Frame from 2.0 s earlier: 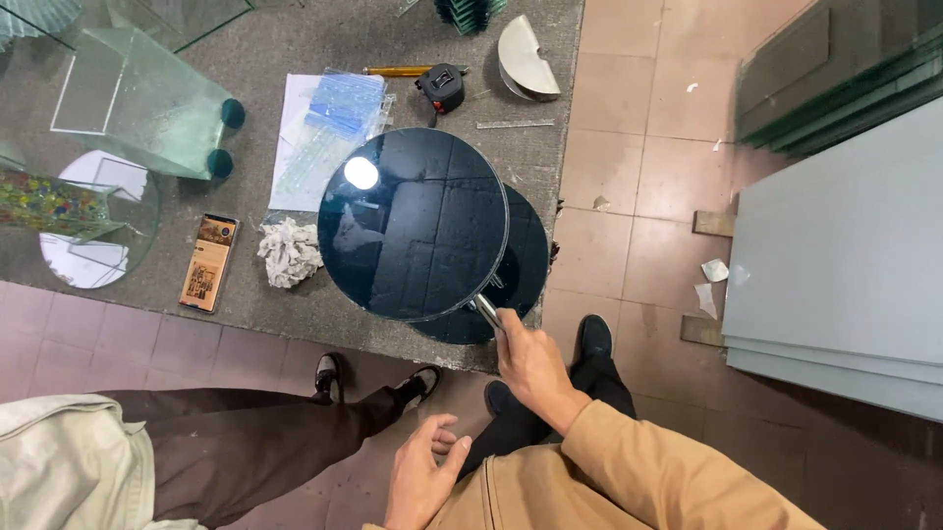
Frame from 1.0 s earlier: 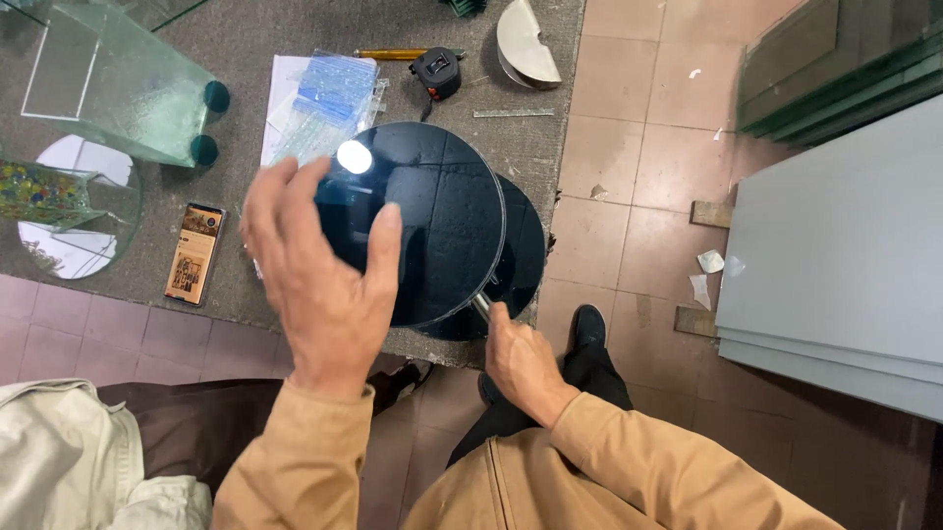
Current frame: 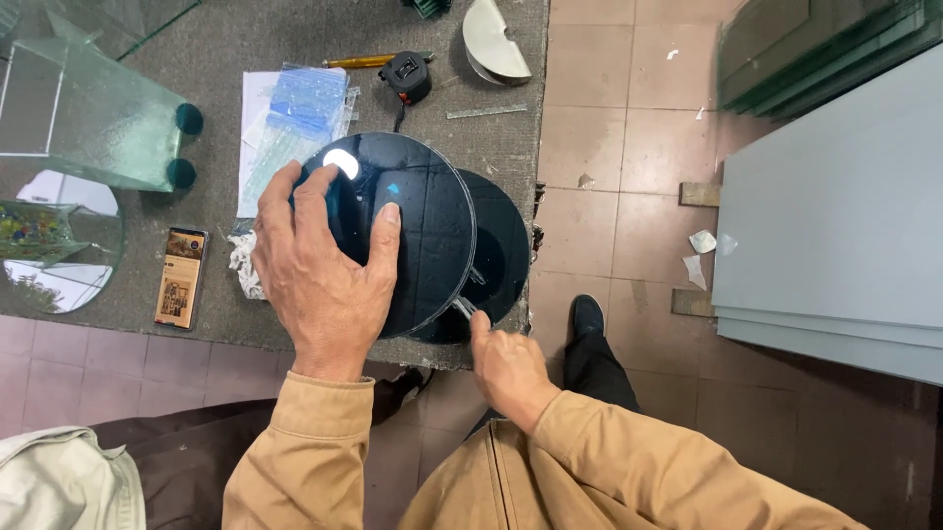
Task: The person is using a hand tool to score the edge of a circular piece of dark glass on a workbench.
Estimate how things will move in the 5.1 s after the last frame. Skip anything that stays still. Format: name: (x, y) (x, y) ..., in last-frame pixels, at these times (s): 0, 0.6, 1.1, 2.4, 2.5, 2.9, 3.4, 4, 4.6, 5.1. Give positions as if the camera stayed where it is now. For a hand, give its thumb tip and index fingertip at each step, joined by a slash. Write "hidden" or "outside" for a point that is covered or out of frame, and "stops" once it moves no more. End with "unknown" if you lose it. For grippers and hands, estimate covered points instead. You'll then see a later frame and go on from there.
silver metal utility knife: (470, 312) (468, 310) (475, 316) (487, 326) (484, 322) (474, 329) (475, 315) (464, 308) (466, 307) (471, 312)
right hand: (499, 357)/(484, 334) (494, 349)/(478, 329) (501, 356)/(492, 339) (500, 346)/(508, 350) (512, 358)/(507, 353) (502, 361)/(496, 356) (504, 358)/(495, 342) (487, 337)/(481, 331) (490, 339)/(478, 328) (475, 328)/(489, 334)

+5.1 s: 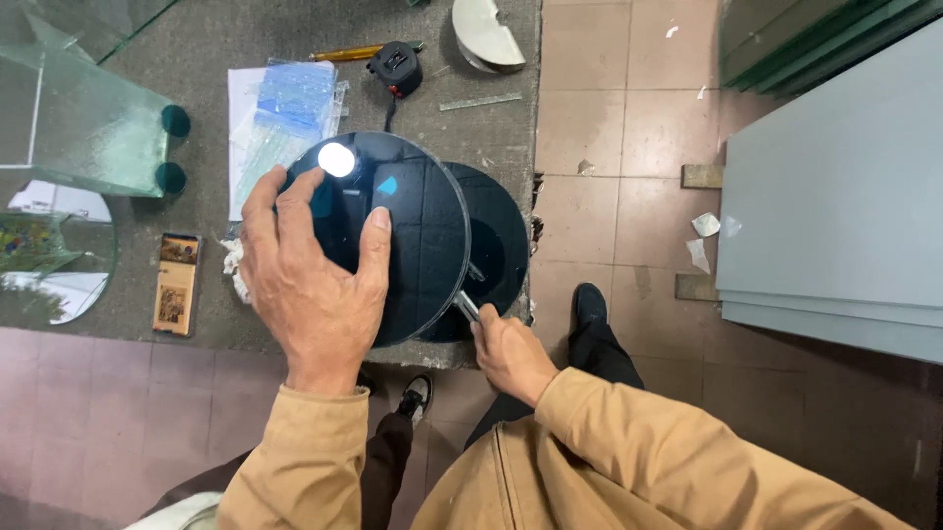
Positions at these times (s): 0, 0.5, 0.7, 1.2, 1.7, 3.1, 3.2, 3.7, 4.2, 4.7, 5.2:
silver metal utility knife: (470, 309) (472, 303) (472, 302) (470, 303) (471, 304) (488, 288) (488, 289) (477, 284) (484, 291) (491, 306) (493, 327)
left hand: (378, 213)/(320, 176) (376, 214)/(318, 176) (376, 213)/(318, 176) (376, 214)/(318, 176) (377, 212)/(318, 175) (364, 209)/(298, 174) stops
right hand: (474, 325)/(489, 331) (470, 308)/(490, 331) (472, 311)/(494, 324) (475, 314)/(494, 320) (472, 313)/(489, 324) (494, 289)/(504, 284) (491, 292)/(504, 285) (500, 281)/(506, 296) (492, 300)/(513, 304) (500, 319)/(521, 331) (502, 350)/(522, 360)

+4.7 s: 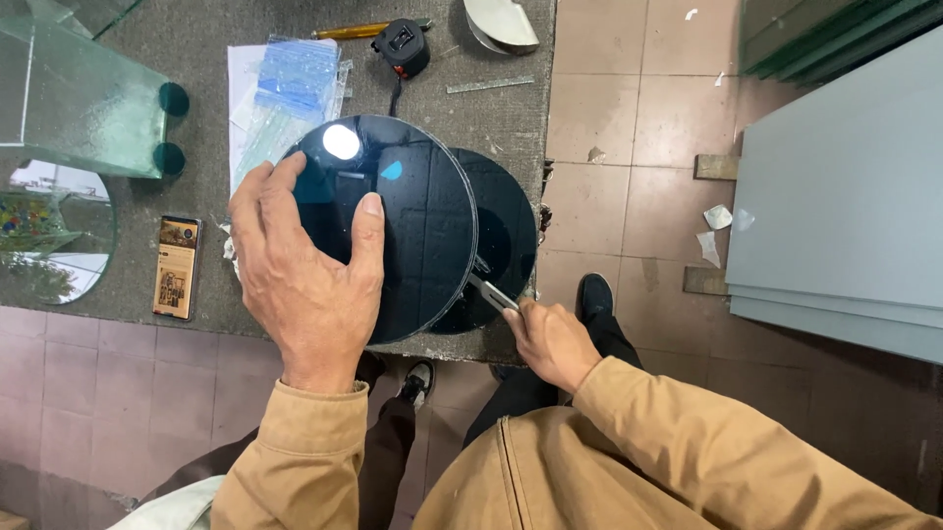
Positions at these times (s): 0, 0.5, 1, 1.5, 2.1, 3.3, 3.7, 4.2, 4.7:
silver metal utility knife: (498, 299) (499, 320) (478, 317) (475, 302) (475, 299) (481, 300) (489, 322) (489, 317) (492, 304)
right hand: (507, 312)/(527, 325) (507, 344)/(528, 354) (512, 349)/(503, 357) (499, 335)/(497, 335) (486, 322)/(492, 328) (490, 318)/(506, 332) (521, 352)/(516, 359) (504, 344)/(516, 349) (499, 318)/(517, 344)

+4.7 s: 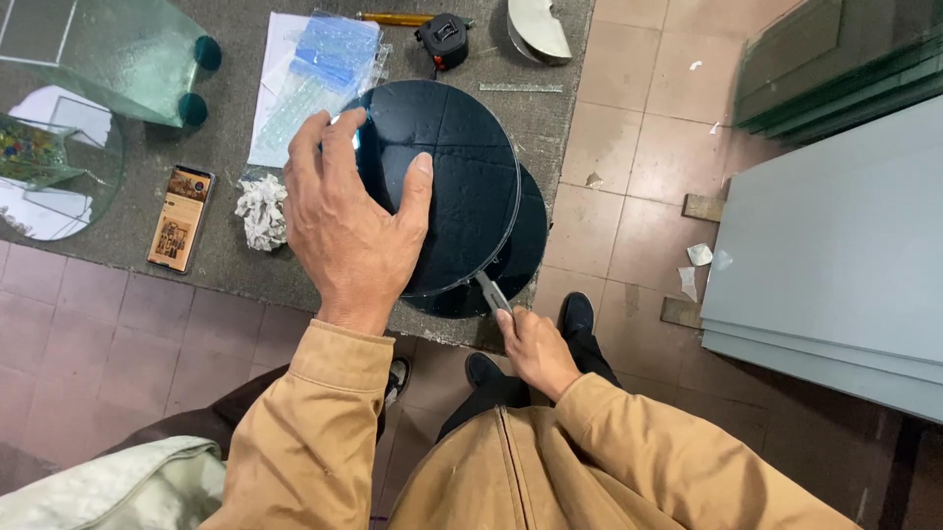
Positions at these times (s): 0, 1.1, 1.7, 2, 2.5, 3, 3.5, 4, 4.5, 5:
silver metal utility knife: (495, 297) (485, 295) (480, 292) (476, 300) (473, 295) stops
right hand: (501, 310)/(513, 339) (491, 312)/(504, 319) (491, 311)/(495, 319) (497, 319)/(492, 321) (493, 325)/(487, 321) (494, 316)/(490, 317) (498, 340)/(489, 335) (489, 315)/(487, 319) (492, 322)/(489, 323) (495, 336)/(489, 330)

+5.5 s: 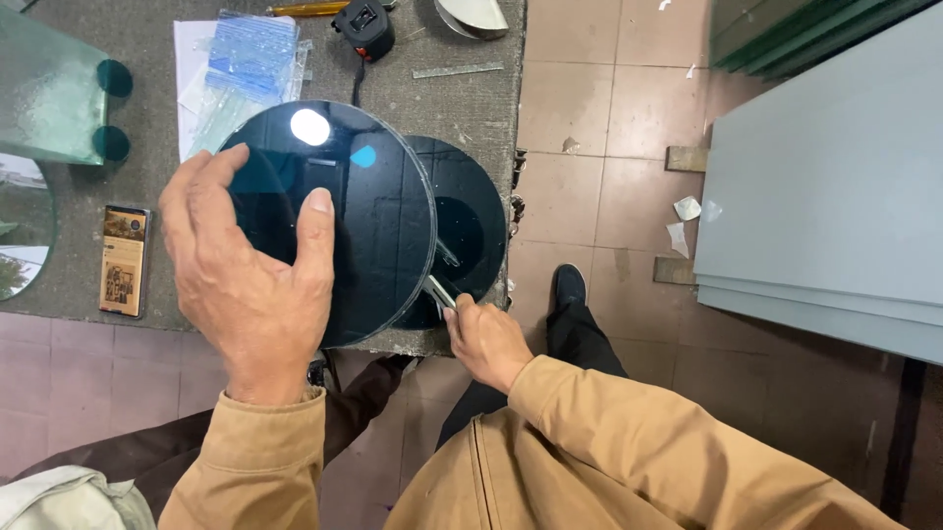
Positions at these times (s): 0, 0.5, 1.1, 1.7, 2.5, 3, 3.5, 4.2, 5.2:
right hand: (447, 313)/(465, 324) (448, 305)/(466, 325) (450, 304)/(463, 327) (449, 303)/(465, 325) (450, 302)/(461, 324) (458, 314)/(461, 318) (448, 310)/(464, 325) (451, 304)/(470, 321) (467, 319)/(488, 328)

